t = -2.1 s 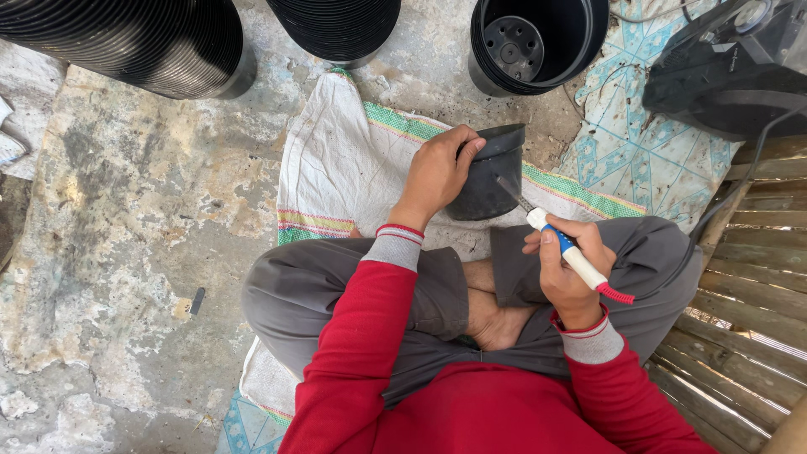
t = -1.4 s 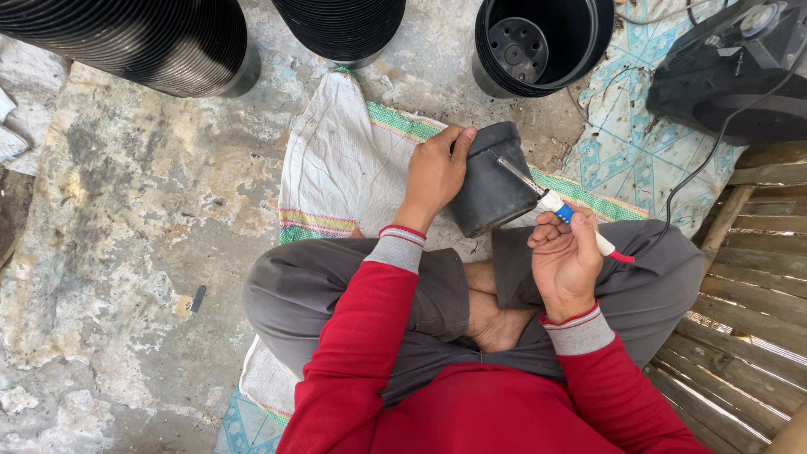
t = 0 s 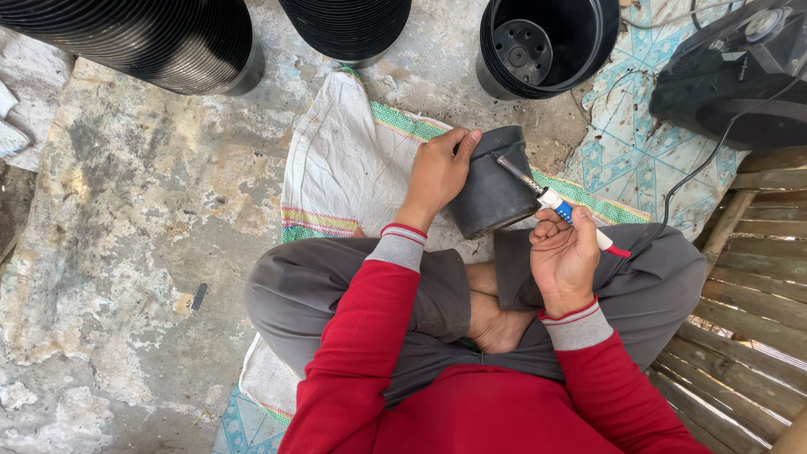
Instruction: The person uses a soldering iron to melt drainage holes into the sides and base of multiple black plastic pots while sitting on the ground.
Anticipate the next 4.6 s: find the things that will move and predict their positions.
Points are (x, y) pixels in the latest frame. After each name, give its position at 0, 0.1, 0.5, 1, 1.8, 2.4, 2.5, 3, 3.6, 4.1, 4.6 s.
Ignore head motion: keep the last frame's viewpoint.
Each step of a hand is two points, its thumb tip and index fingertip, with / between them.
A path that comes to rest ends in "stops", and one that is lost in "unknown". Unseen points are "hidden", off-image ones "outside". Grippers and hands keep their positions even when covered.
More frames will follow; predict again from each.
white and blue soldering iron: (564, 211) (564, 211) (562, 212) (563, 215) (561, 235) (561, 237) (561, 237) (563, 241) (564, 245) (564, 252) (574, 254)
right hand: (583, 209)/(567, 209) (582, 209)/(566, 209) (581, 209)/(571, 211) (583, 211)/(569, 208) (560, 235)/(565, 228) (560, 235)/(567, 231) (560, 236)/(567, 232) (560, 240)/(568, 236) (561, 244)/(569, 242) (563, 249)/(569, 248) (573, 255)/(577, 247)

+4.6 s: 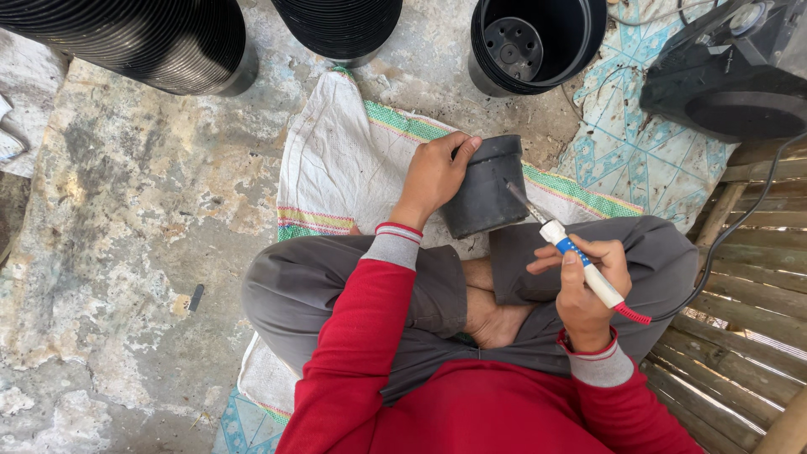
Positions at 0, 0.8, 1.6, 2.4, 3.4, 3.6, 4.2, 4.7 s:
white and blue soldering iron: (570, 250) (555, 243) (553, 242) (566, 232) stops
worn gray-black plastic pot: (485, 188) (485, 190) (484, 191) (472, 206) stops
left hand: (476, 139)/(472, 146) (479, 144)/(475, 147) (478, 144)/(476, 146) (491, 157)/(475, 166) (488, 160)/(475, 167) stops
right hand: (569, 250)/(573, 242) (555, 242)/(561, 237) (551, 242)/(559, 238) (582, 230)/(572, 226) stops

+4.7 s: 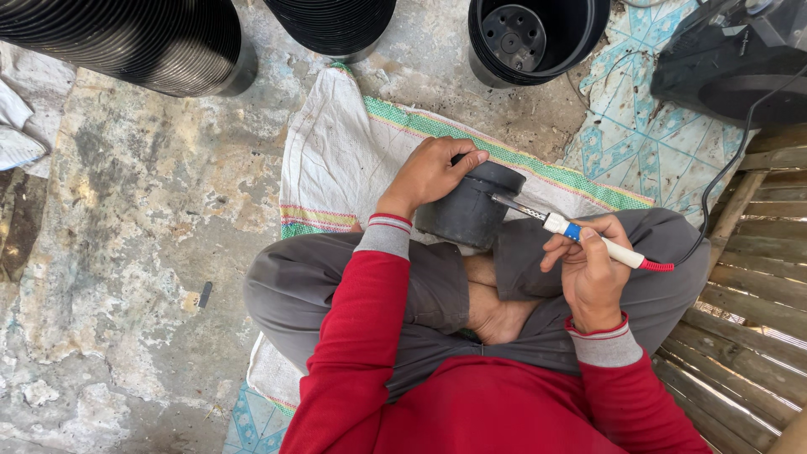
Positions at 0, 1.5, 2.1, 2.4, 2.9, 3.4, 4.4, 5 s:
white and blue soldering iron: (572, 231) (569, 233) (571, 233) (573, 235) (585, 245) (623, 244) (642, 170) (642, 161)
worn gray-black plastic pot: (469, 204) (467, 205) (467, 204) (468, 204) (489, 202) (491, 185) (546, 223) (550, 254)
left hand: (485, 155)/(473, 162) (483, 154)/(471, 163) (483, 153)/(470, 161) (483, 154)/(471, 161) (487, 150)/(474, 162) (476, 138)/(465, 152) (490, 160)/(491, 177) (538, 259)/(511, 207)
right hand: (589, 226)/(579, 225) (586, 228)/(574, 226) (588, 228)/(577, 226) (589, 229)/(577, 227) (602, 245)/(593, 238) (643, 248)/(632, 244) (662, 177)/(651, 156) (651, 165)/(647, 145)

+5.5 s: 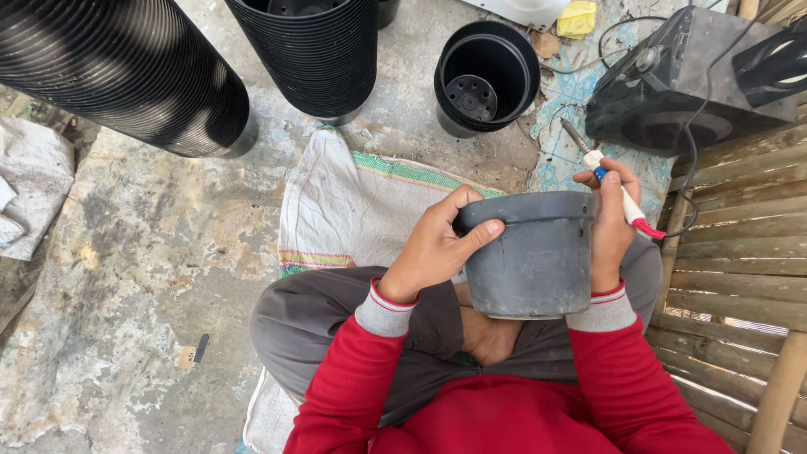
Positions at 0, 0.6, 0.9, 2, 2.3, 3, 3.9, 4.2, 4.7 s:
white and blue soldering iron: (603, 175) (645, 164) (642, 167) (641, 197) (639, 194) (680, 174) (624, 203) (607, 211) (582, 209)
worn gray-black plastic pot: (528, 255) (537, 241) (532, 243) outside outside outside (481, 180) (486, 190) (485, 180)
glossy black plastic pot: (303, 6) (303, 6) (303, 6) hidden hidden outside (487, 230) stops
left hand: (504, 226)/(490, 219) (536, 408)/(586, 383) (603, 389)/(646, 342) outside outside outside (488, 211)/(462, 169) (477, 226)/(471, 169) (481, 216)/(474, 167)
right hand: (614, 176)/(603, 162) (651, 167)/(646, 154) (647, 169)/(643, 158) (661, 200)/(637, 184) (660, 193)/(637, 178) (701, 191)/(683, 163) (632, 198)/(620, 190) (584, 202)/(585, 197) (561, 194)/(563, 201)

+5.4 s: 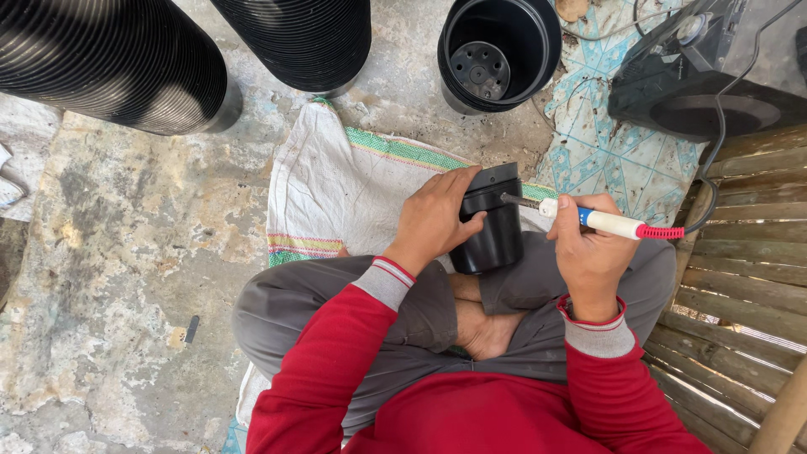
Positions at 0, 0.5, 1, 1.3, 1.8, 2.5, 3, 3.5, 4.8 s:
white and blue soldering iron: (584, 217) (579, 215) (569, 202) (566, 202) (562, 202) (651, 208) (630, 175) (600, 172) (568, 217)
worn gray-black plastic pot: (488, 178) (490, 178) (490, 177) (490, 178) (489, 178) (490, 181) (520, 203) (529, 212) (481, 174)
glossy black plastic pot: (487, 231) (488, 231) (489, 230) (488, 230) (487, 230) (487, 233) (520, 270) (512, 266) (483, 226)
left hand: (484, 216)/(476, 165) (484, 216)/(476, 164) (482, 216)/(475, 164) (481, 216)/(475, 166) (481, 218)/(474, 166) (472, 222)/(478, 169) (474, 265)/(498, 200) (500, 281)/(518, 190) (482, 214)/(472, 163)
right hand: (562, 199)/(565, 207) (555, 197)/(560, 207) (544, 185)/(551, 202) (541, 185)/(548, 202) (536, 186)/(546, 201) (625, 186)/(630, 185) (632, 165)/(619, 151) (578, 161)/(579, 155) (550, 206)/(550, 206)

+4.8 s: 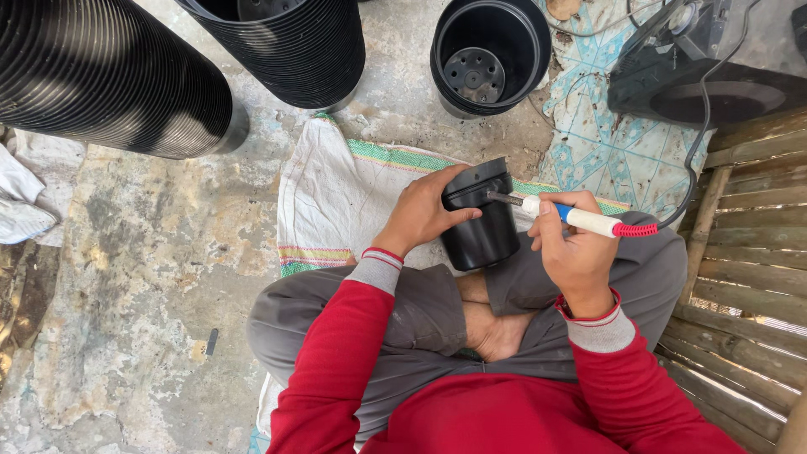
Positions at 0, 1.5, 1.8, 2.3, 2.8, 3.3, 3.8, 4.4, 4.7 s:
white and blue soldering iron: (562, 213) (540, 208) (537, 209) (609, 226) (606, 161) (607, 170) (565, 205) (558, 203) (548, 197)
worn gray-black plastic pot: (475, 175) (473, 179) (473, 178) (476, 179) (527, 173) (498, 194) (468, 172) stops
glossy black plastic pot: (480, 227) (477, 229) (476, 228) (475, 229) (516, 257) (495, 253) (469, 226) stops
left hand: (479, 215)/(466, 165) (476, 220)/(463, 170) (476, 219)/(462, 169) (475, 223)/(469, 173) (439, 239)/(453, 151) (490, 245)/(482, 183) (477, 211)/(461, 165) stops
right hand: (543, 203)/(544, 203) (517, 198)/(523, 201) (515, 200)/(521, 201) (583, 207)/(585, 201) (628, 161)/(600, 148) (594, 165)/(592, 150) (547, 197)/(545, 193) (538, 196)/(537, 195) (528, 191)/(529, 188)

